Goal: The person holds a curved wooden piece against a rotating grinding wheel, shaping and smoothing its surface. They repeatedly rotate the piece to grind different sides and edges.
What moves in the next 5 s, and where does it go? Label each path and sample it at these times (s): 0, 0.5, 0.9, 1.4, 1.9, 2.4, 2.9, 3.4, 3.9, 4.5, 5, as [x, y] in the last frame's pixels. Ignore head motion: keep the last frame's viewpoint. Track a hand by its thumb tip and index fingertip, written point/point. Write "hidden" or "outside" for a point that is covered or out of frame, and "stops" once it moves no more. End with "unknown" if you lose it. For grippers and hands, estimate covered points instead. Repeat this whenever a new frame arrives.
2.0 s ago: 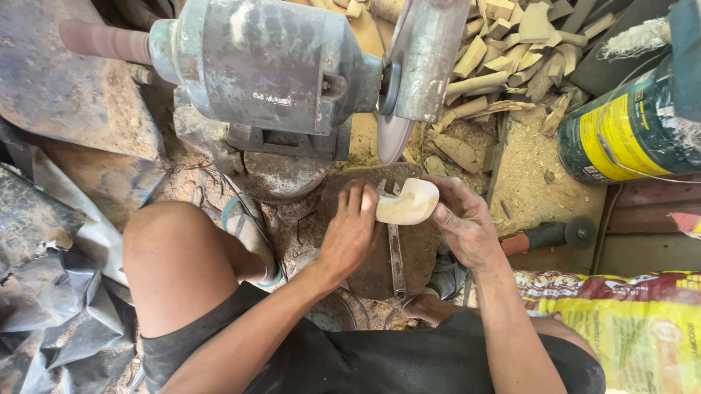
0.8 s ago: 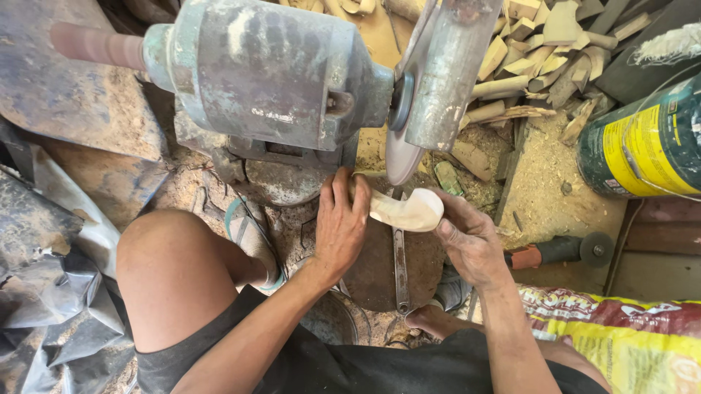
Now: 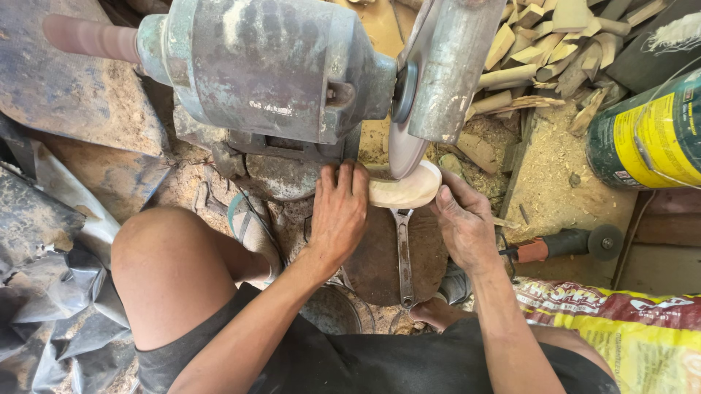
curved wooden handle piece: [401, 190] [401, 187] [402, 187] [404, 188] [406, 188] [413, 190] [420, 192] [425, 189] [424, 198] [423, 200] [419, 194]
left hand: [347, 191]/[355, 164] [352, 189]/[357, 159] [354, 192]/[360, 163] [371, 202]/[371, 168] [386, 210]/[378, 174] [419, 221]/[405, 190] [439, 235]/[444, 221] [436, 241]/[438, 225] [444, 249]/[449, 239] [437, 235]/[447, 230] [432, 216]/[436, 221]
right hand: [442, 192]/[430, 168] [440, 186]/[430, 165] [437, 185]/[429, 163] [436, 184]/[427, 164] [434, 182]/[427, 162] [432, 181]/[429, 156] [435, 175]/[432, 154] [444, 181]/[444, 149] [434, 211]/[432, 157] [429, 185]/[424, 147] [430, 168]/[433, 138]

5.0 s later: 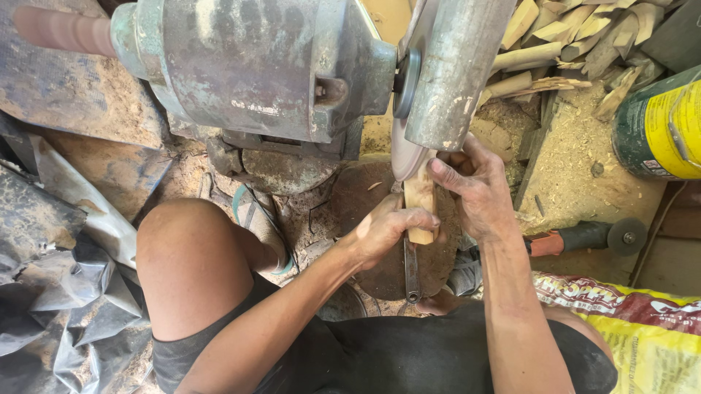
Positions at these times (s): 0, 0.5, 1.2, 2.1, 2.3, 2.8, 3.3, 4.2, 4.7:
curved wooden handle piece: [419, 194] [432, 196] [419, 192] [415, 201] [414, 192] [419, 178] [421, 169] [423, 167] [420, 173]
left hand: [433, 219]/[438, 222] [444, 252]/[443, 241] [442, 241]/[440, 229] [443, 259]/[442, 249] [434, 240]/[437, 244] [437, 211]/[440, 217] [439, 188]/[440, 195] [439, 178]/[439, 185] [437, 203]/[437, 211]
right hand: [431, 167]/[436, 131] [444, 207]/[448, 143] [431, 177]/[434, 131] [425, 183]/[431, 140] [429, 169]/[430, 135] [439, 145]/[441, 117] [445, 125]/[446, 96] [448, 121]/[449, 92] [441, 139]/[448, 107]

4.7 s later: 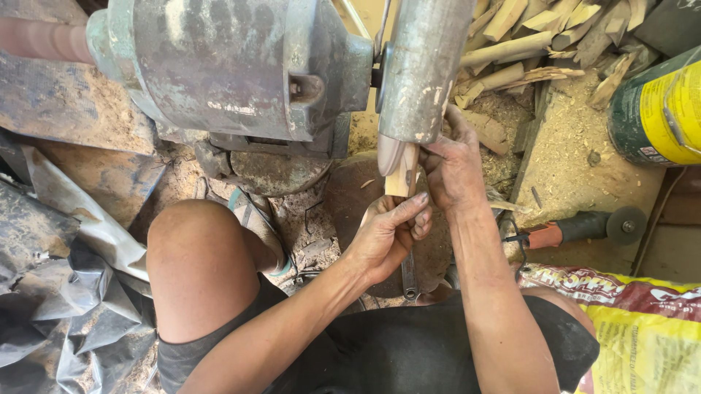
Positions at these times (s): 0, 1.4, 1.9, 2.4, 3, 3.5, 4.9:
curved wooden handle piece: [403, 167] [417, 210] [403, 210] [400, 199] [402, 180] [405, 169] [402, 164]
left hand: [420, 197]/[421, 204] [432, 273]/[419, 239] [431, 268]/[425, 248] [427, 251]/[424, 244] [420, 214]/[421, 217] [422, 183]/[425, 188] [419, 191]/[420, 198]
right hand: [423, 131]/[431, 99] [435, 211]/[427, 154] [413, 205]/[406, 149] [410, 185]/[405, 139] [420, 148]/[421, 126] [430, 113]/[420, 108] [420, 123]/[423, 103]

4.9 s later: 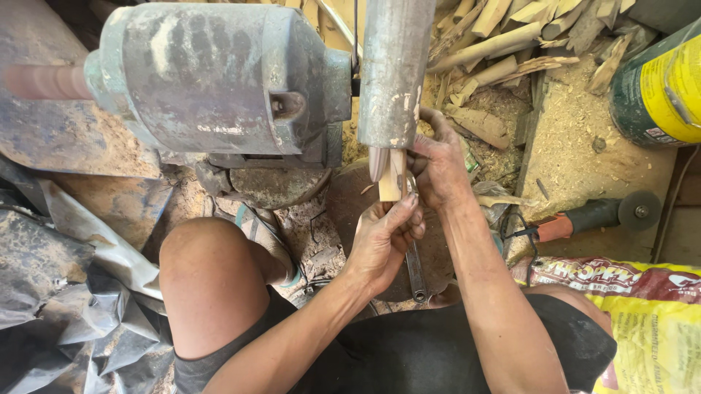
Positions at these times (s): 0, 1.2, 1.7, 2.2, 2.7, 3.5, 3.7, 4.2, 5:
curved wooden handle piece: [393, 173] [424, 234] [373, 262] [385, 263] [402, 261] [414, 204] [413, 186] [410, 160] [398, 171]
left hand: [409, 199]/[412, 206] [388, 264]/[375, 237] [345, 244]/[360, 225] [372, 271]/[383, 243] [385, 258]/[389, 244] [421, 262]/[386, 211] [407, 242]/[393, 196] [398, 211]/[392, 176] [386, 200]/[394, 177]
right hand: [408, 131]/[411, 110] [462, 213]/[457, 185] [401, 290]/[388, 277] [429, 239]/[407, 237] [415, 252]/[400, 210] [426, 210]/[422, 170] [429, 191]/[429, 157] [413, 173]/[426, 118] [407, 168]/[421, 116]

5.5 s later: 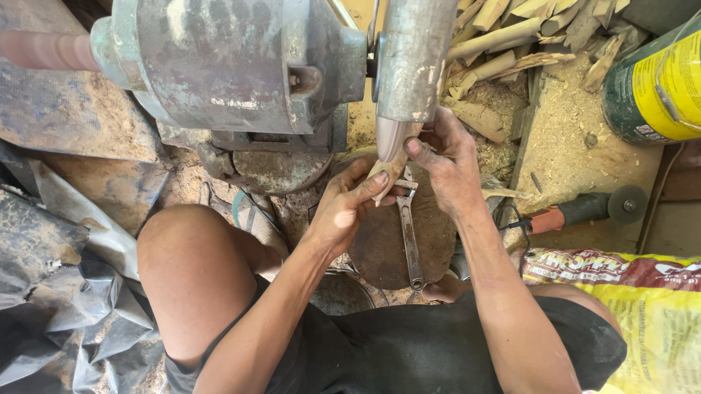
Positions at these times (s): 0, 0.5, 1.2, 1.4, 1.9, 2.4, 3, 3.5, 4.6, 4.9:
curved wooden handle piece: [394, 162] [396, 161] [395, 169] [394, 172] [392, 178] [397, 200] [413, 195] [421, 159] [404, 157] [402, 160]
left hand: [383, 175]/[388, 158] [381, 175]/[388, 166] [382, 189]/[389, 183] [379, 195]/[389, 187] [375, 206]/[385, 200] [399, 246]/[366, 213] [412, 248]/[391, 214] [415, 214]/[402, 180] [391, 177]/[396, 160] [389, 179]/[392, 166]
right hand: [404, 143]/[414, 104] [403, 145]/[414, 105] [402, 160]/[406, 119] [398, 165]/[403, 125] [395, 177]/[399, 137] [422, 204]/[413, 162] [438, 189]/[422, 153] [440, 155]/[438, 118] [415, 140]/[432, 95] [414, 145]/[430, 100]

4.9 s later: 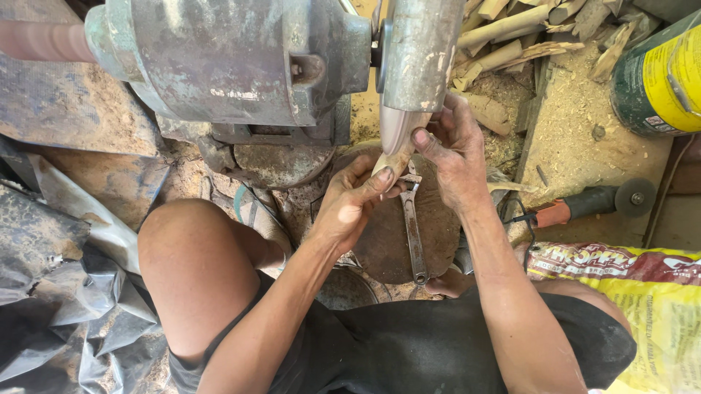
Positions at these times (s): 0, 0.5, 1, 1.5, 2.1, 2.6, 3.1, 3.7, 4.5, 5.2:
curved wooden handle piece: [402, 153] [396, 156] [400, 155] [401, 156] [398, 167] [423, 169] [414, 162] [410, 160] [406, 159] [397, 170]
left hand: [389, 172]/[392, 159] [384, 184]/[388, 172] [399, 174]/[407, 160] [391, 175]/[403, 164] [385, 194]/[401, 185] [391, 205]/[402, 186] [393, 195]/[395, 177] [385, 173]/[400, 166] [382, 167]/[399, 159] [375, 182]/[390, 172]
right hand: [414, 137]/[430, 91] [408, 148]/[419, 107] [417, 133]/[413, 107] [409, 134]/[408, 112] [404, 157]/[401, 132] [438, 146]/[434, 122] [446, 132]/[430, 116] [440, 113]/[426, 104] [430, 114]/[421, 105] [420, 128]/[412, 112]

